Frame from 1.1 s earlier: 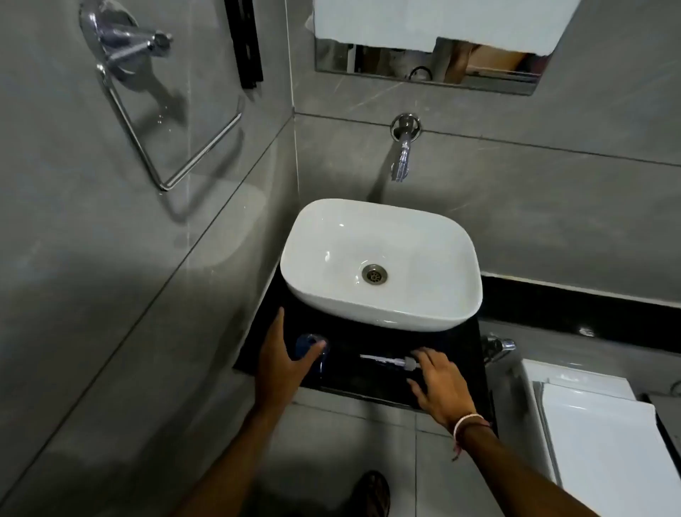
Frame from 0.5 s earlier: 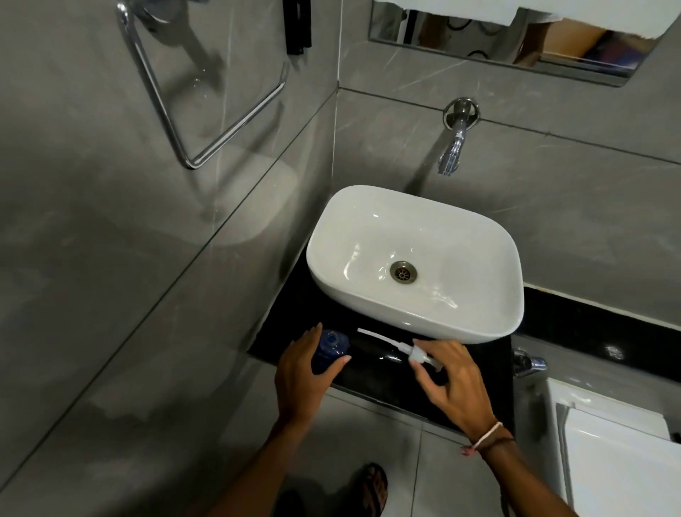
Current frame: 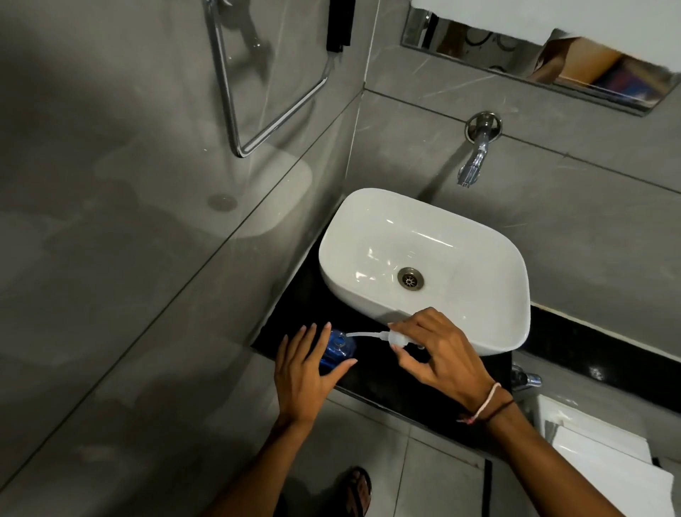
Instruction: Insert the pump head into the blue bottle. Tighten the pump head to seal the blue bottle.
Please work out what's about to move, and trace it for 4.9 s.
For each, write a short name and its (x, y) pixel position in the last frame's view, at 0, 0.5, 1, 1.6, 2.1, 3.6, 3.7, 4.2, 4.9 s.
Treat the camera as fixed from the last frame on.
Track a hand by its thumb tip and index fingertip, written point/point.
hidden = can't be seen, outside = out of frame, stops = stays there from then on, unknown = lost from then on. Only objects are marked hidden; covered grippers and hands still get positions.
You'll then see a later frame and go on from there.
white pump head: (395, 338) (356, 332) (343, 334) (345, 337) (339, 337) (339, 336) (339, 335) (344, 332) (342, 337)
right hand: (397, 344)/(393, 327) (353, 337)/(351, 315) (327, 352)/(335, 324) (339, 358)/(344, 329) (330, 349)/(342, 325) (329, 347)/(337, 315) (329, 346)/(333, 314) (340, 332)/(343, 323) (348, 350)/(340, 318)

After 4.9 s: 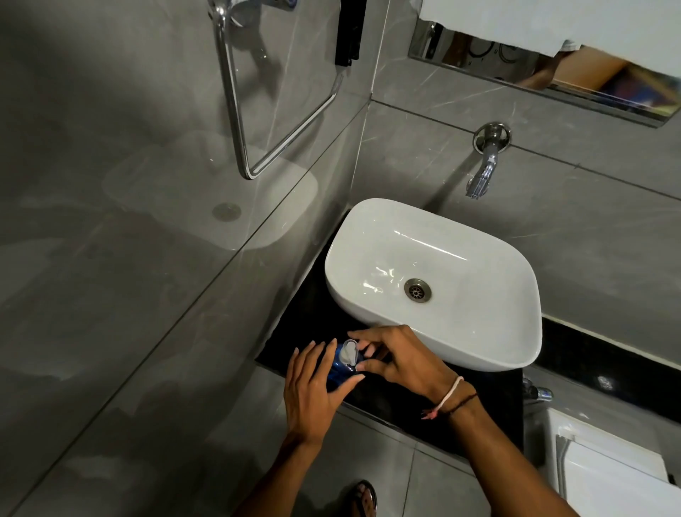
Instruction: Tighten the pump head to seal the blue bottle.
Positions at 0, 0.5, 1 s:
right hand: (356, 367)/(347, 334) (348, 364)/(350, 338) (364, 350)/(364, 348)

